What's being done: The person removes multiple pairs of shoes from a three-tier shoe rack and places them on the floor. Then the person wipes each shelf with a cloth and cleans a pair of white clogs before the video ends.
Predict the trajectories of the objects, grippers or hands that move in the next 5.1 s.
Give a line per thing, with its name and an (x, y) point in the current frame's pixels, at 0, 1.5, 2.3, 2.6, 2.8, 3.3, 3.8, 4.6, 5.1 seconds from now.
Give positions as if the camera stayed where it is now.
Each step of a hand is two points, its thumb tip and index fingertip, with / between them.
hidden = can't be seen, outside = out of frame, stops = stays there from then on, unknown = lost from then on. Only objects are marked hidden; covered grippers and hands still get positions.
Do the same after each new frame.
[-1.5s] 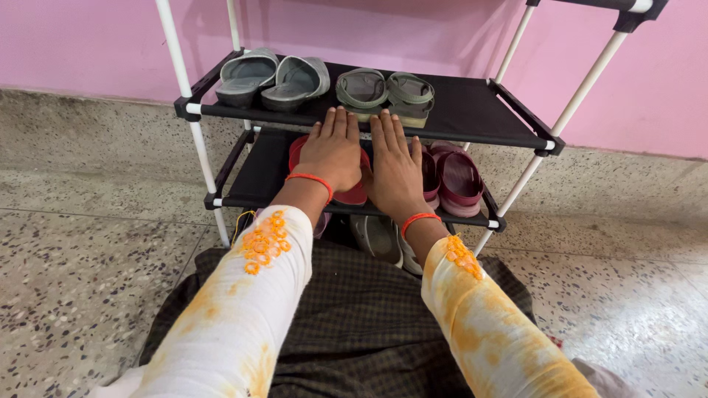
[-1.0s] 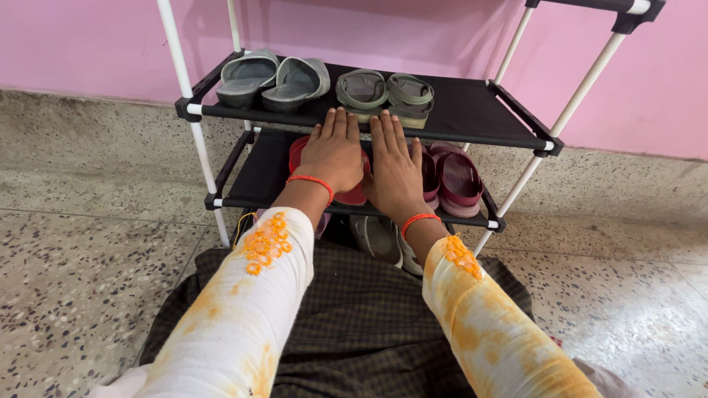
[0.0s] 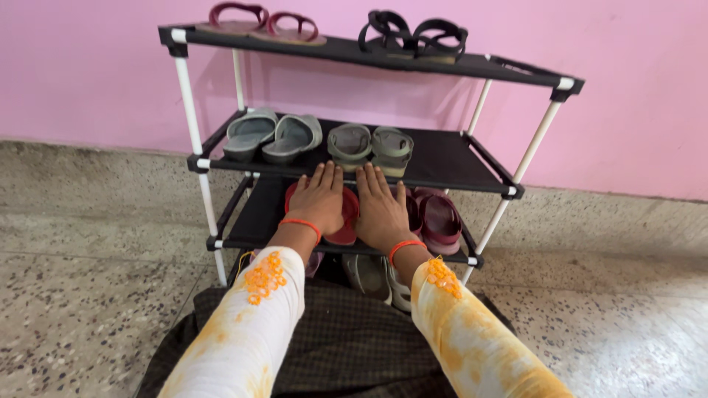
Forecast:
maroon translucent flip-flop: (233, 22) (233, 22) (237, 25) (237, 22) (237, 19) (236, 19) (233, 12) (208, 48) (184, 315)
maroon translucent flip-flop: (289, 31) (289, 31) (287, 25) (282, 27) (275, 22) (279, 34) (289, 29) (289, 46) (240, 280)
left hand: (336, 213)/(337, 166) (276, 73)/(257, 14) (237, 28)/(208, 40) (250, 42)/(207, 23) (247, 26)/(221, 10) (252, 44)/(215, 30) (256, 29)/outside (239, 98)/(202, 76) (226, 327)/(206, 317)
right hand: (354, 219)/(360, 168) (279, 72)/(284, 26) (240, 32)/(277, 49) (246, 39)/(275, 48) (247, 34)/(282, 51) (274, 31)/(292, 44) (293, 27)/(303, 16) (296, 114)/(305, 84) (281, 317)/(277, 302)

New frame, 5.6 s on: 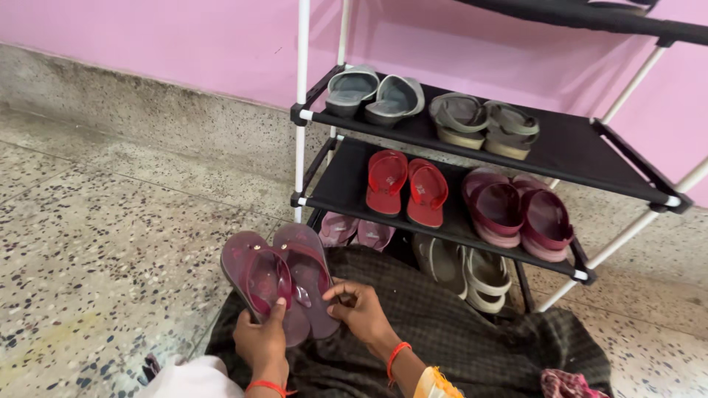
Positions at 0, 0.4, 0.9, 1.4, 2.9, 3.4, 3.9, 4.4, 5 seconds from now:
maroon translucent flip-flop: (261, 285) (237, 251) (245, 245) stops
maroon translucent flip-flop: (308, 277) (274, 252) (274, 241) (275, 240) (275, 240) (275, 240) hidden hidden hidden
left hand: (282, 301)/(268, 310) (238, 274)/(226, 289) (246, 293)/(210, 282) (262, 304)/(249, 280) (353, 241)/(362, 193) (490, 134)/(497, 71) (595, 49)/outside (597, 19)/outside (620, 10)/outside
right hand: (330, 310)/(326, 303) (293, 291)/(290, 282) (288, 300)/(282, 285) (273, 311)/(273, 279) (366, 246)/(371, 199) (503, 141)/(519, 78) (628, 55)/outside outside outside/(624, 11)

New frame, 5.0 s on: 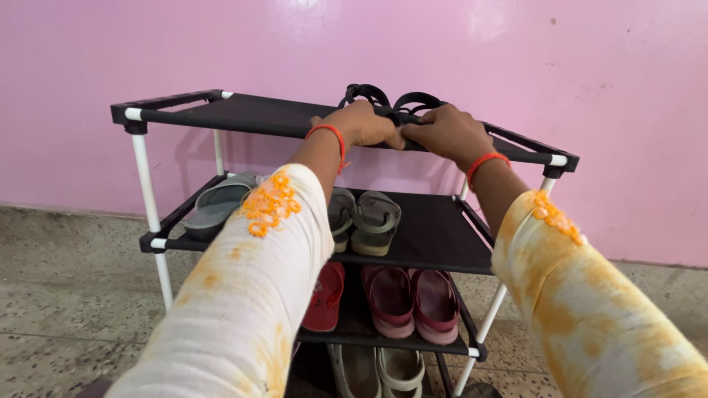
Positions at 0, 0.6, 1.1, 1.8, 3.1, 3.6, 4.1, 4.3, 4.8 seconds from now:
black strappy sandal: (366, 102) (371, 92) (362, 94) (288, 144) outside outside outside outside outside
black strappy sandal: (417, 108) (421, 86) (431, 103) (369, 167) outside (73, 386) (113, 369) (111, 376) (75, 388)
left hand: (401, 149)/(376, 129) (372, 83)/(362, 94) (366, 109)/(346, 109) (295, 216)/(269, 167) outside outside outside outside outside/(125, 355)
right hand: (402, 132)/(418, 140) (405, 121)/(421, 112) (415, 141)/(433, 132) (361, 252)/(391, 233) outside outside outside/(165, 388) outside outside/(187, 370)

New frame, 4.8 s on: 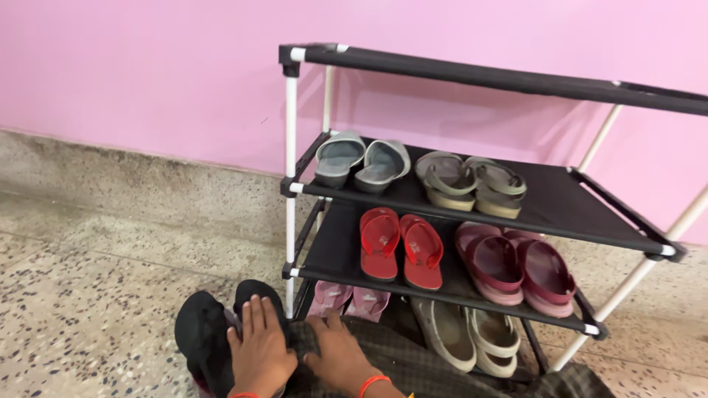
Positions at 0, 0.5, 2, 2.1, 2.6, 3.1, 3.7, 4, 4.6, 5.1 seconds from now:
grey pointed mule: (338, 158) (338, 158) (344, 155) (344, 153) (349, 152) (346, 182) (247, 308) (187, 355) (175, 363) (154, 385)
grey pointed mule: (383, 165) (383, 165) (387, 164) (386, 162) (394, 153) (402, 172) (326, 273) (272, 325) (235, 346) (184, 346)
left hand: (288, 352)/(262, 298) (376, 290)/(352, 223) (353, 180)/(320, 157) (353, 181)/(320, 159) (360, 171)/(333, 165) (358, 233)/(322, 206) (263, 388)/(221, 357) outside (199, 388)/(154, 394) outside
right hand: (309, 362)/(312, 319) (388, 292)/(389, 246) (357, 191)/(373, 175) (356, 193)/(372, 173) (383, 160)/(388, 164) (409, 213)/(400, 214) (323, 365)/(324, 356) outside (238, 397)/(238, 392) outside/(205, 366)

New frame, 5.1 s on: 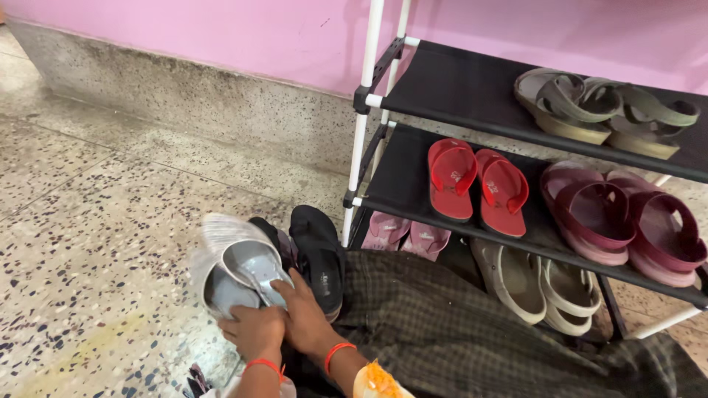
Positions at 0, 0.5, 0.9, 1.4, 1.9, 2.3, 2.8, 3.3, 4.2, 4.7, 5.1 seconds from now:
grey pointed mule: (221, 290) (220, 336) stops
grey pointed mule: (248, 258) (230, 287) (215, 291) stops
green and grey sandal: (565, 105) (565, 105) (565, 105) (565, 105) (565, 105) (565, 105) (561, 80) (563, 87) (580, 96) (396, 193) (251, 231)
green and grey sandal: (648, 119) (648, 119) (648, 119) (648, 119) (648, 119) (648, 119) (652, 90) (651, 96) (678, 107) (489, 192) (347, 230)
left hand: (273, 310)/(229, 312) (287, 313)/(257, 299) (318, 330)/(297, 279) (432, 289)/(424, 228) (632, 203)/(654, 119) (673, 156)/(683, 73) (617, 118)/(583, 107) (613, 125)/(582, 104) (670, 192)/(627, 177) (471, 328)/(436, 300) (316, 325)/(284, 316)
right hand: (276, 310)/(270, 279) (295, 348)/(284, 308) (345, 326)/(336, 285) (442, 292)/(440, 242) (658, 213)/(703, 143) outside (659, 119)/(697, 85) (649, 131)/(660, 111) (695, 206)/outside (481, 345)/(524, 303) (348, 370)/(379, 321)

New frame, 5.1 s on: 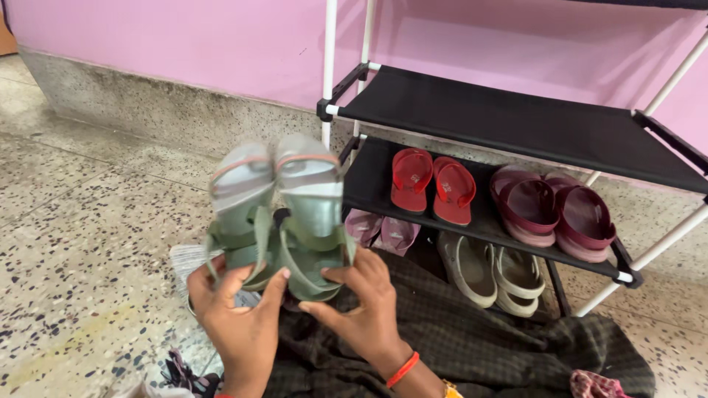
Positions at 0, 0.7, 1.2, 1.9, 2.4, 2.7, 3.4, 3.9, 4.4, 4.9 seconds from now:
green and grey sandal: (241, 212) (225, 230) (243, 232) (243, 232) (243, 232) (243, 232) (243, 232) (243, 232) (243, 232) hidden
green and grey sandal: (312, 213) (272, 223) (289, 239) (289, 239) (289, 239) (289, 239) (289, 239) (289, 239) (289, 239) hidden
red flip-flop: (410, 179) (410, 179) (410, 179) (410, 179) (417, 172) (414, 173) (410, 189) (358, 222) (250, 265) (214, 238)
red flip-flop: (454, 190) (454, 190) (454, 190) (454, 190) (453, 186) (452, 187) (462, 204) (425, 228) (320, 248) (265, 222)
left hand: (284, 274)/(260, 265) (254, 267)/(235, 257) (283, 297)/(249, 260) (375, 256)/(358, 215) (429, 210)/(399, 177) (434, 207)/(397, 181) (420, 215)/(399, 207) (367, 264)/(339, 273) (278, 309)/(254, 330) (240, 264)/(221, 281)
right hand: (306, 308)/(328, 273) (267, 276)/(282, 253) (299, 300)/(295, 246) (410, 228)/(416, 199) (431, 216)/(462, 198) (431, 213)/(458, 198) (452, 234)/(480, 210) (418, 286)/(451, 248) (313, 323)/(343, 267) (257, 277)/(278, 230)

